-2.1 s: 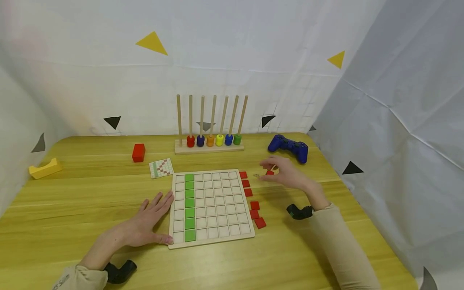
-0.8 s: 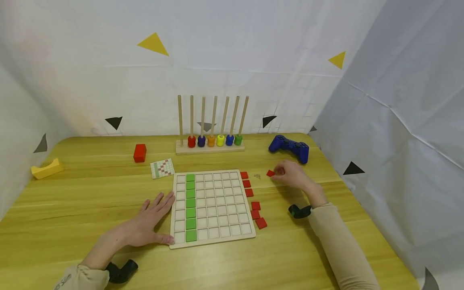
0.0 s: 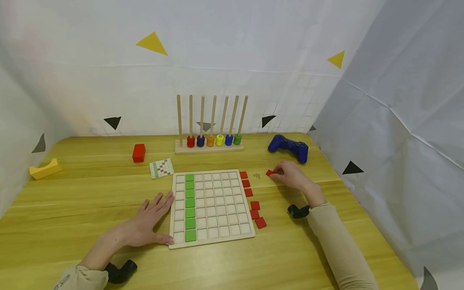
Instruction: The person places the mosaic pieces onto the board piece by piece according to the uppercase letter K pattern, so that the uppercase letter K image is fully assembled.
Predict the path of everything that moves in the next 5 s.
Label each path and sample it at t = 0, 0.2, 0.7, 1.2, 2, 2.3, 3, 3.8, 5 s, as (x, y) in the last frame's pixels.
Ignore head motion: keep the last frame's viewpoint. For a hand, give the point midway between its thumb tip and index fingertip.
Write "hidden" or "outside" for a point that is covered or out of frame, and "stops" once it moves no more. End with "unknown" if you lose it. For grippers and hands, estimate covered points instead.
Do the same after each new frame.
red square mosaic tile: (270, 172) (269, 173) (265, 169) (244, 168) (219, 172) (219, 174) (225, 175) stops
right hand: (277, 176) (277, 176) (272, 171) (251, 170) (226, 174) (225, 176) (231, 177) (231, 176) (250, 174)

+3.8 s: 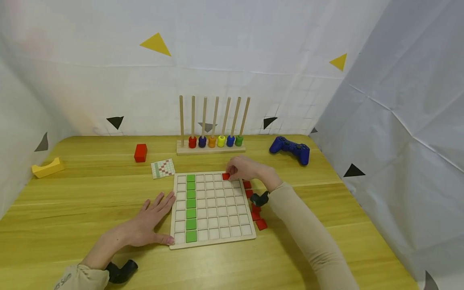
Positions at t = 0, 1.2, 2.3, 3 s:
right hand: (232, 177) (251, 175) stops

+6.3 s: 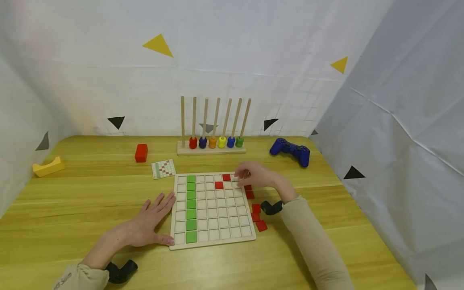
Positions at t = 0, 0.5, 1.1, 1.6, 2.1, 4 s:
red square mosaic tile: (248, 188) (248, 188) (247, 185) (248, 184) (248, 183) (211, 194)
right hand: (241, 182) (255, 185) (254, 186) (254, 187) (254, 185) (223, 191)

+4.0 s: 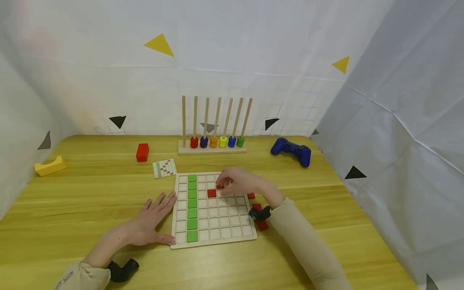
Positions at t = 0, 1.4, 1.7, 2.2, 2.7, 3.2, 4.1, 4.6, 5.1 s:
red square mosaic tile: (251, 196) (250, 193) (251, 193) (251, 194) (239, 189) (216, 191) (203, 202) stops
right hand: (224, 191) (256, 196) (256, 196) (257, 196) (245, 192) (222, 194) (208, 204) (209, 203) (228, 196)

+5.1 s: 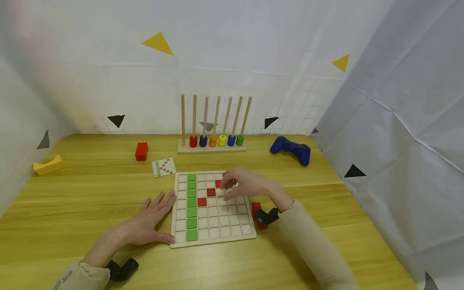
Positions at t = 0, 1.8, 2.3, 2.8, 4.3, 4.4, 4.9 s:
red square mosaic tile: (256, 206) (256, 204) (256, 204) (243, 197) (213, 211) stops
right hand: (227, 196) (261, 206) (262, 206) (250, 201) (219, 212) (219, 212) (232, 203)

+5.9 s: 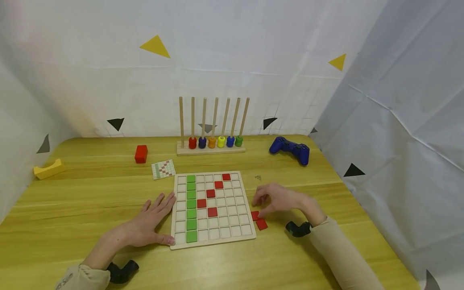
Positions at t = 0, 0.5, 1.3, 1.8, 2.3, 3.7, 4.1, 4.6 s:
red square mosaic tile: (256, 215) (255, 214) (257, 209) (253, 208) (235, 208) (224, 220) stops
right hand: (260, 212) (259, 214) (263, 211) (259, 210) (242, 210) (230, 222) (230, 221) (252, 211)

